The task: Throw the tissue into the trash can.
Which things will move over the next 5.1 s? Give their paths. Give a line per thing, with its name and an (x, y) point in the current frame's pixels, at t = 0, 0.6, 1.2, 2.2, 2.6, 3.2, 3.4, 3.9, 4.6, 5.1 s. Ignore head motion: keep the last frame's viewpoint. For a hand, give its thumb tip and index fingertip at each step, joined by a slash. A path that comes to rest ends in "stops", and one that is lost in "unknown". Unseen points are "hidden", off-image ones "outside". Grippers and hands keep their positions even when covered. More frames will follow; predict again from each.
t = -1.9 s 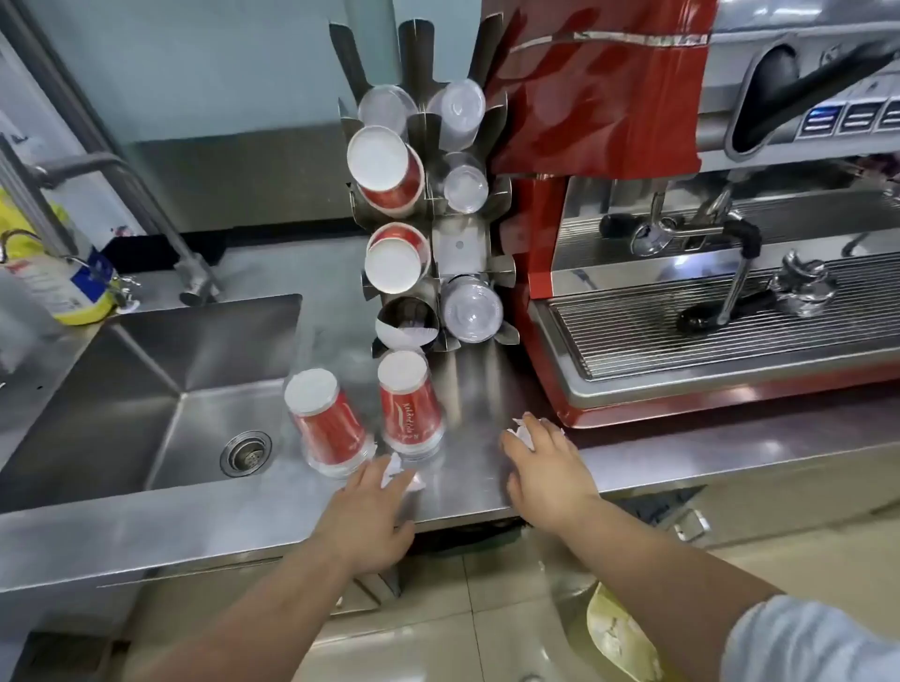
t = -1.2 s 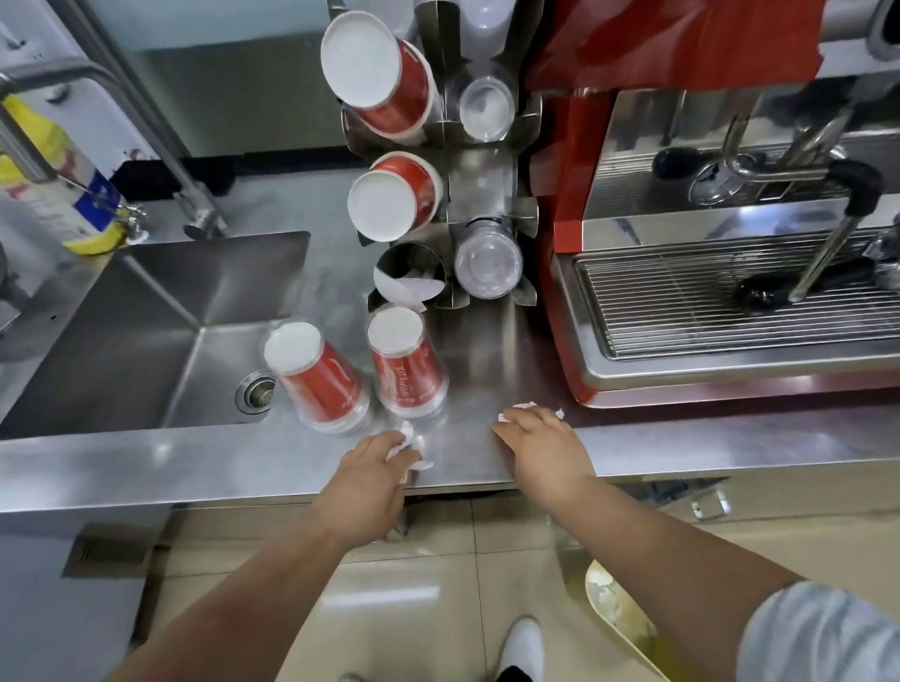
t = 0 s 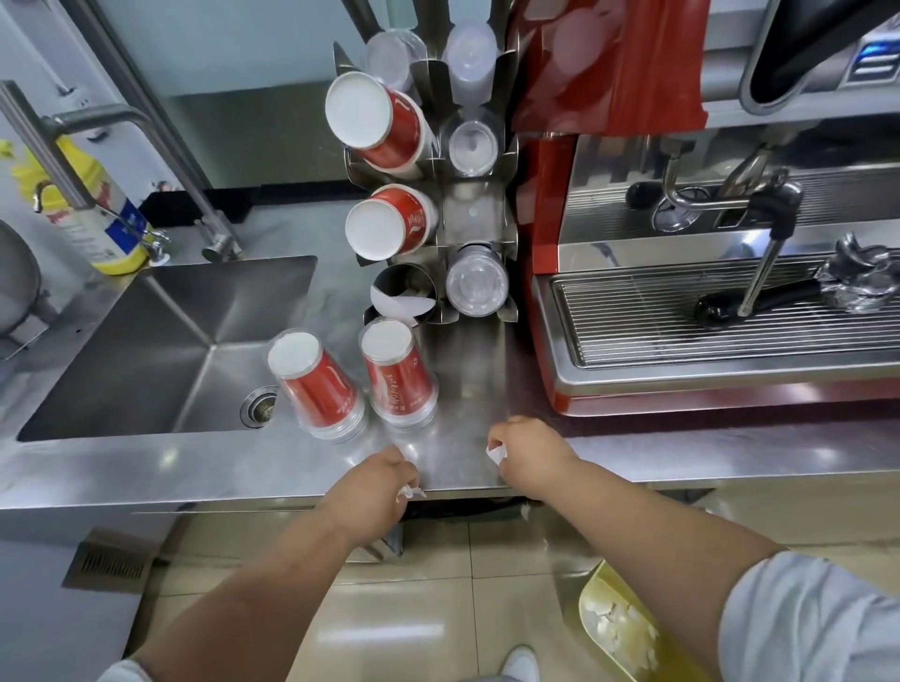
crumpled white tissue: (411, 492) (415, 464) (413, 434) (476, 408) (878, 660) outside outside (757, 622) (616, 637) (614, 634)
crumpled white tissue: (496, 453) (484, 428) (480, 399) (627, 470) outside outside outside outside (643, 670) (632, 652)
left hand: (403, 489)/(416, 482) (415, 463)/(427, 453) (417, 431)/(429, 420) (483, 416)/(507, 416) (857, 656)/(892, 664) outside outside (752, 620)/(757, 626) (614, 636)/(623, 637) (607, 628)/(613, 629)
right hand: (513, 465)/(490, 452) (497, 431)/(476, 419) (483, 402)/(466, 387) (630, 492)/(603, 448) outside outside outside outside/(834, 673) (655, 675)/(649, 653) (644, 656)/(639, 643)

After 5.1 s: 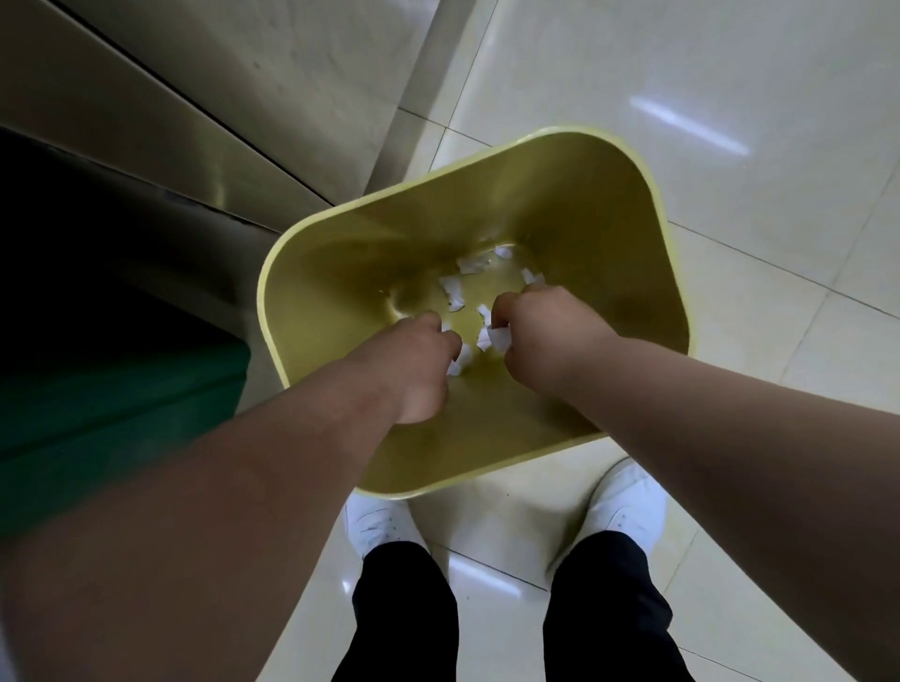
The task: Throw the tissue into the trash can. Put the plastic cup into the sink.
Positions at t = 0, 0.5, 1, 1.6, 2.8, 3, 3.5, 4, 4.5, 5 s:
left hand: (441, 369)/(453, 349) (443, 370)/(447, 347) (429, 387)/(433, 359) unknown
right hand: (514, 337)/(494, 320) (506, 339)/(491, 315) (526, 360)/(516, 336) unknown

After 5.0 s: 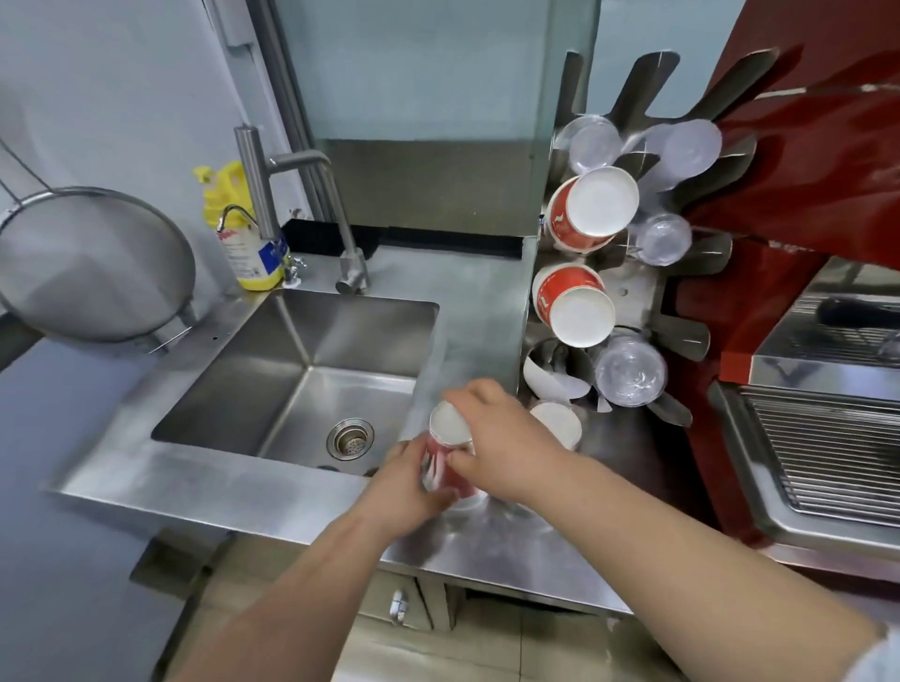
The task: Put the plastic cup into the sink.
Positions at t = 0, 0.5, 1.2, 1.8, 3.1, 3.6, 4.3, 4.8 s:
clear plastic cup: (451, 453) (441, 444) (448, 409) (376, 379) (217, 480) (212, 474) (221, 457) (221, 457)
left hand: (462, 495)/(448, 449) (444, 490)/(444, 450) (440, 466)/(440, 409) (390, 435)/(382, 373) (235, 524)/(233, 481) (235, 521)/(224, 483) (189, 482)/(210, 450) (274, 357)/(302, 332)
right hand: (452, 448)/(443, 396) (437, 448)/(438, 382) (436, 428)/(445, 345) (360, 399)/(353, 300) (213, 496)/(216, 426) (223, 484)/(219, 420) (231, 441)/(233, 417) (309, 373)/(309, 349)

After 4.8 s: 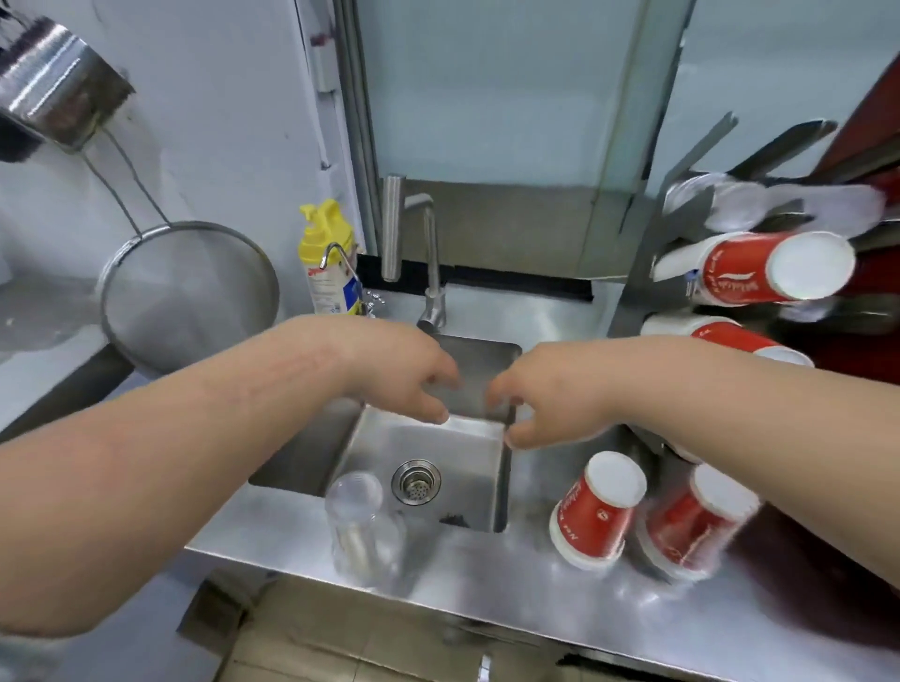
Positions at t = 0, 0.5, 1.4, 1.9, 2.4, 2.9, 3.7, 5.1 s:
clear plastic cup: (696, 520) (696, 520) (719, 523) (715, 528) (734, 519) (783, 501) (701, 411) (327, 478)
left hand: (450, 411)/(461, 382) (731, 469)/(734, 437) (718, 528)/(733, 450) (726, 534)/(737, 454) (740, 529)/(756, 446) (777, 526)/(802, 422) (692, 439)/(673, 310) (341, 496)/(331, 411)
right hand: (498, 430)/(480, 402) (798, 503)/(770, 467) (730, 575)/(714, 522) (716, 572)/(707, 530) (735, 558)/(724, 522) (791, 540)/(775, 503) (715, 445)/(693, 411) (382, 490)/(368, 480)

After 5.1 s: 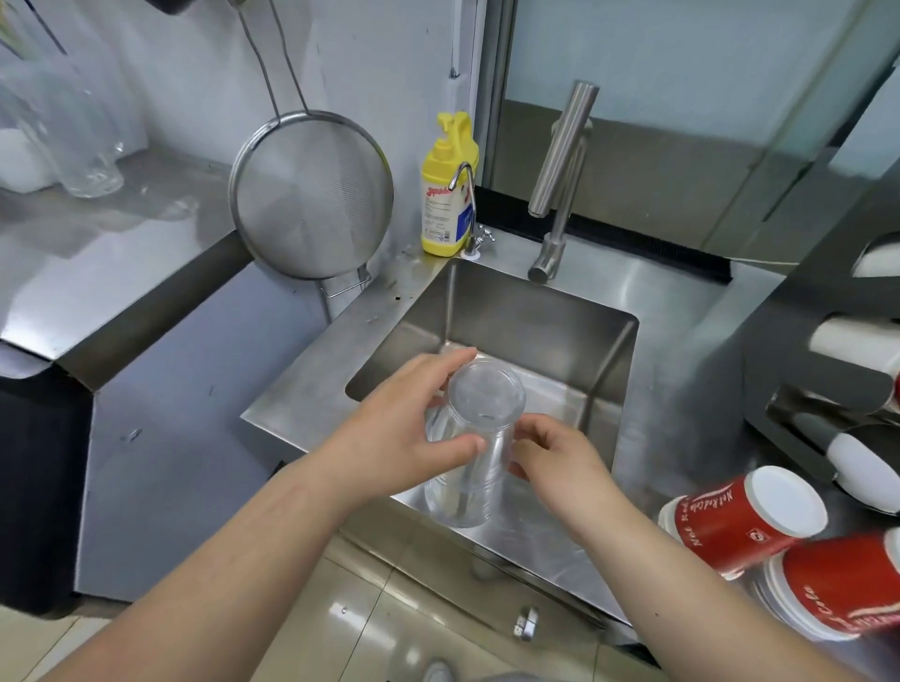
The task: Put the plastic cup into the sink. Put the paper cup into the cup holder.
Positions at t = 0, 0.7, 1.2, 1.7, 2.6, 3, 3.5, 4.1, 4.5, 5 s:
clear plastic cup: (477, 422) (462, 471) (462, 473) (466, 471) (513, 482) stops
red paper cup: (738, 520) (738, 520) (738, 520) (738, 520) (738, 520) (738, 520) (733, 519) (730, 516) (762, 494) (826, 447)
left hand: (486, 444)/(481, 350) (465, 487)/(459, 405) (465, 488)/(457, 412) (468, 488)/(456, 394) (688, 442)/(684, 415) (732, 525)/(738, 448) (722, 572)/(728, 513) (716, 573)/(701, 499) (742, 548)/(741, 481) (792, 511)/(786, 446)
right hand: (505, 442)/(491, 428) (490, 477)/(480, 463) (489, 507)/(475, 461) (492, 494)/(482, 455) (782, 481)/(741, 437) (802, 521)/(793, 464) (755, 532)/(769, 448) (750, 533)/(766, 448) (784, 507)/(805, 419) (875, 471)/(896, 339)

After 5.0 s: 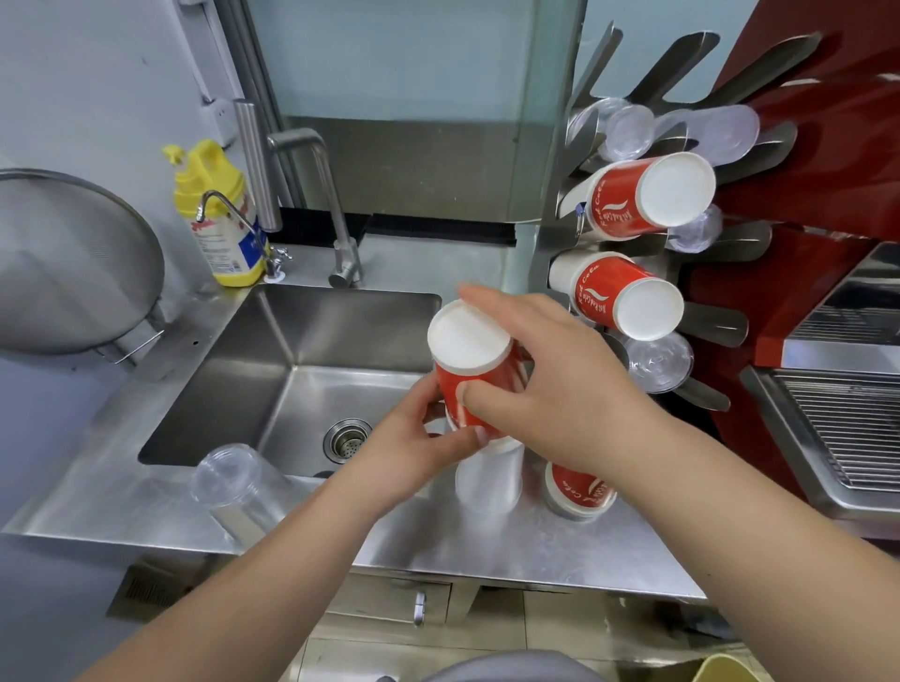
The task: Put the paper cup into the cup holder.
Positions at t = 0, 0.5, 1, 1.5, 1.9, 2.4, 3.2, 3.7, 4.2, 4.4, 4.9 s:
red paper cup: (475, 373) (401, 441) (399, 502) (389, 500) (370, 498) (368, 497) (401, 520) stops
left hand: (484, 431)/(475, 379) (410, 500)/(388, 437) (406, 548)/(396, 495) (398, 540)/(385, 509) (383, 538)/(369, 512) (370, 536)/(358, 477) (379, 436)/(389, 390) (582, 441)/(590, 406) (631, 465)/(644, 392) (618, 466)/(632, 392) (619, 479)/(630, 411)
right hand: (466, 384)/(456, 277) (392, 469)/(384, 362) (397, 521)/(391, 440) (387, 517)/(378, 443) (367, 515)/(360, 439) (372, 509)/(359, 435) (422, 425)/(393, 382) (641, 451)/(599, 407) (649, 511)/(650, 470) (620, 505)/(627, 470) (621, 495)/(612, 481)

